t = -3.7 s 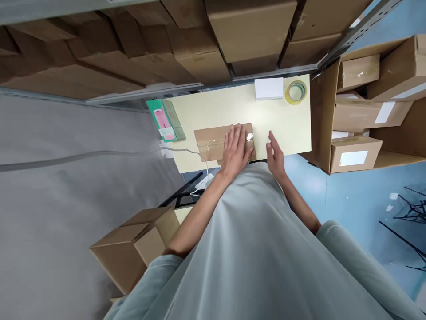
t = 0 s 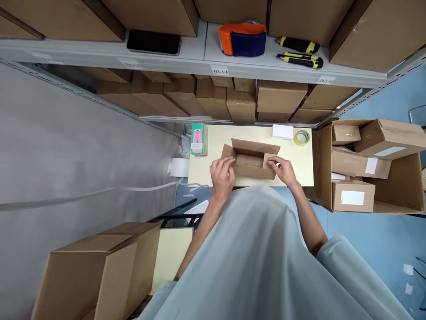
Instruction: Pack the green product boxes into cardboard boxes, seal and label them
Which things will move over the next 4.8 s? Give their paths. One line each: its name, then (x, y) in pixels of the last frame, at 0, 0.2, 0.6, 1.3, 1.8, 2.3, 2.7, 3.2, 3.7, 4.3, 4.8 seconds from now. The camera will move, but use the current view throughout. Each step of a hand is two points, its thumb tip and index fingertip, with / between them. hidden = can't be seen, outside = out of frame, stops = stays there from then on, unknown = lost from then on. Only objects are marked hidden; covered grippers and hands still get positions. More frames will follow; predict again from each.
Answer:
small cardboard shipping box: (250, 160) (251, 160) (253, 165) (256, 165) (256, 166) (250, 170) (212, 200) (183, 245) (177, 250) (174, 256) (174, 256)
left hand: (229, 165)/(233, 159) (237, 162)/(240, 161) (233, 176)/(234, 175) (246, 181)/(231, 157) (247, 182)/(231, 159) (240, 193)/(217, 173) (209, 234)/(175, 230) (185, 280)/(154, 297) (173, 282)/(150, 303) (117, 305)/(117, 296) (117, 306)/(117, 297)
right hand: (271, 161)/(266, 161) (262, 162)/(258, 165) (267, 169)/(266, 166) (271, 178)/(276, 162) (275, 175)/(277, 161) (267, 178)/(268, 163) (221, 205)/(216, 188) (172, 254)/(169, 239) unknown

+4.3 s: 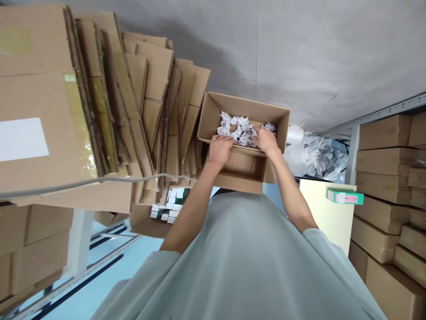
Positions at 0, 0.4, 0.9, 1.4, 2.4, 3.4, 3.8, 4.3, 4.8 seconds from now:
crumpled white paper wad: hidden hidden (254, 141) (255, 171) (245, 171) stops
right hand: (253, 136)/(253, 131) (253, 150)/(253, 143) (254, 146)/(251, 139) (255, 177)/(251, 167) (244, 144)/(243, 138) (238, 171)/(239, 164) (261, 134)/(263, 126) (260, 137)/(265, 131) (266, 136)/(268, 129)

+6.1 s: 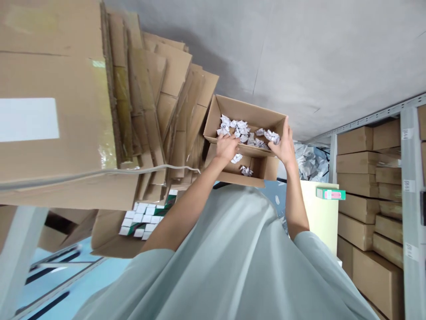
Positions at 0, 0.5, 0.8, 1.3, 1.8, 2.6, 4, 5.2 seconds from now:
small cardboard shipping box: (241, 166) (241, 166) (239, 168) (245, 185) (290, 217) (308, 236) (317, 239) (317, 239)
green and pink product box: (331, 194) (331, 194) (331, 194) (331, 194) (331, 194) (331, 194) (345, 204) (316, 239)
crumpled white paper wad: (246, 171) (246, 171) (246, 171) (255, 190) (296, 225) (304, 244) stops
crumpled white paper wad: (236, 158) (236, 158) (236, 158) (241, 174) (288, 201) (310, 225) (350, 233) hidden
left hand: (237, 147)/(240, 145) (236, 150)/(243, 139) (223, 166)/(223, 151) (226, 180)/(224, 167) (276, 201)/(281, 191) (306, 216)/(310, 211) (328, 204)/(335, 195) (309, 224)/(318, 228)
right hand: (272, 144)/(281, 118) (254, 169)/(258, 156) (264, 175)/(271, 170) (268, 197)/(268, 194) (306, 242)/(304, 236) (312, 260)/(310, 258) (368, 237)/(368, 234) (312, 250)/(316, 245)

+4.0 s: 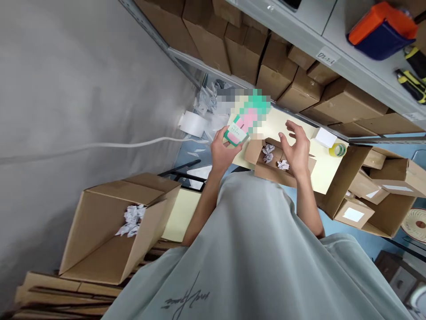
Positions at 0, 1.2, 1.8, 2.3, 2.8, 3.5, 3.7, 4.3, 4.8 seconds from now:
small cardboard shipping box: (278, 163) (278, 163) (280, 160) (279, 157) (259, 188) (201, 237) (198, 239) (200, 234) (195, 229)
green and pink product box: (246, 120) (281, 158) (281, 157) (280, 153) (258, 183) (194, 237) (190, 239) (192, 233) (188, 229)
crumpled white paper wad: (282, 164) (282, 164) (282, 164) (284, 162) (270, 184) (212, 222) (208, 222) (206, 216) (202, 215)
crumpled white paper wad: (268, 153) hidden hidden hidden hidden (181, 243) (179, 246) (181, 241) (178, 237)
left hand: (240, 145)/(231, 127) (264, 161)/(273, 149) (260, 158)/(258, 144) (258, 155)/(257, 151) (232, 198)/(231, 188) (188, 266)/(188, 256) (186, 267)/(188, 258) (190, 261)/(190, 254) (185, 256)/(185, 249)
right hand: (280, 133)/(283, 120) (287, 168)/(288, 157) (301, 171)/(303, 166) (299, 166)/(297, 160) (284, 189)/(283, 178) (213, 221)/(209, 212) (206, 222)/(202, 215) (203, 216)/(198, 210) (200, 211)/(197, 206)

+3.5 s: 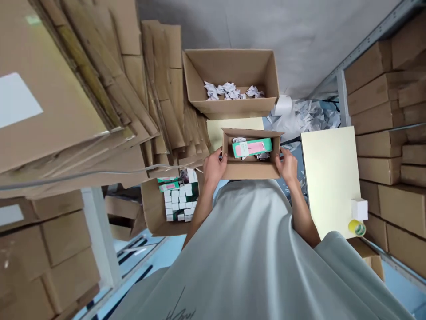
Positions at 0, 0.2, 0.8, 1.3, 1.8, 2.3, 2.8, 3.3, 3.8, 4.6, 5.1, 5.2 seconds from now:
small cardboard shipping box: (251, 154) (248, 152) (251, 152) (247, 147) (239, 138) stops
green and pink product box: (252, 148) (249, 146) (253, 144) (249, 140) (240, 131) (236, 128) stops
crumpled white paper wad: (263, 156) (261, 153) (265, 150) (260, 146) (252, 138) (251, 138) (251, 138) (251, 138) (251, 138) hidden hidden hidden
crumpled white paper wad: (238, 140) (235, 139) (240, 139) (236, 136) (227, 128) hidden hidden hidden hidden hidden hidden hidden
crumpled white paper wad: hidden hidden hidden hidden hidden hidden hidden hidden (240, 94) (238, 125) (221, 125) (219, 122)
crumpled white paper wad: hidden hidden hidden hidden hidden hidden hidden hidden (243, 92) (247, 120) (246, 126) (244, 131)
left hand: (225, 155)/(227, 152) (222, 155)/(223, 153) (227, 156)/(225, 154) (225, 150)/(223, 148) (217, 141)/(217, 138) (222, 113)/(213, 94) (228, 112)/(227, 106) (228, 113)/(227, 110) (228, 115)/(228, 113) (237, 125)/(234, 122) (217, 129)/(217, 122) (216, 124)/(217, 117)
right hand: (277, 155)/(276, 149) (275, 150)/(273, 144) (278, 145)/(274, 140) (273, 142)/(270, 138) (262, 133)/(262, 130) (256, 95)/(258, 96) (235, 106)/(232, 89) (242, 113)/(237, 104) (244, 97)/(238, 88) (241, 120)/(245, 114) (241, 125)/(242, 121) (244, 130)/(242, 123)

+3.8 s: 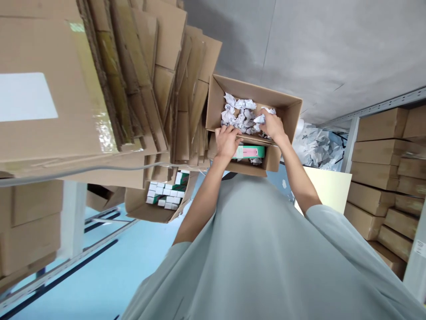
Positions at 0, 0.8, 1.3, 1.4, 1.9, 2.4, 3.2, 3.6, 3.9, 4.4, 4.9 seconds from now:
small cardboard shipping box: (248, 157) (248, 157) (248, 157) (248, 157) (244, 159) (245, 174) (297, 215) (303, 222) (307, 221) (321, 229) (317, 226)
green and pink product box: (248, 152) (248, 152) (248, 152) (248, 152) (248, 152) (249, 167) (306, 219) (310, 227) (312, 227) (321, 228) (321, 228)
crumpled white paper wad: (258, 120) (248, 155) (232, 147) (231, 145) (231, 146) (237, 156) (305, 203) (315, 215) (320, 215) (330, 220) hidden
crumpled white paper wad: (262, 118) (258, 151) (254, 154) (251, 155) (258, 159) (264, 176) (307, 231) (307, 238) (307, 237) (321, 244) hidden
left hand: (241, 138)/(241, 137) (247, 157)/(245, 152) (227, 151)/(228, 143) (227, 147)/(231, 140) (225, 152)/(219, 142) (226, 164)/(226, 152) (296, 199)/(301, 190) (307, 208)/(311, 201) (314, 206)/(317, 200) (325, 212)/(334, 205) (310, 231)/(324, 223)
right hand: (262, 126)/(258, 115) (252, 155)/(258, 147) (251, 156)/(253, 150) (252, 158)/(252, 150) (266, 159)/(275, 155) (269, 181)/(271, 174) (309, 237)/(310, 233) (308, 246)/(310, 243) (309, 245)/(310, 244) (324, 263)/(322, 259) (306, 239)/(316, 235)

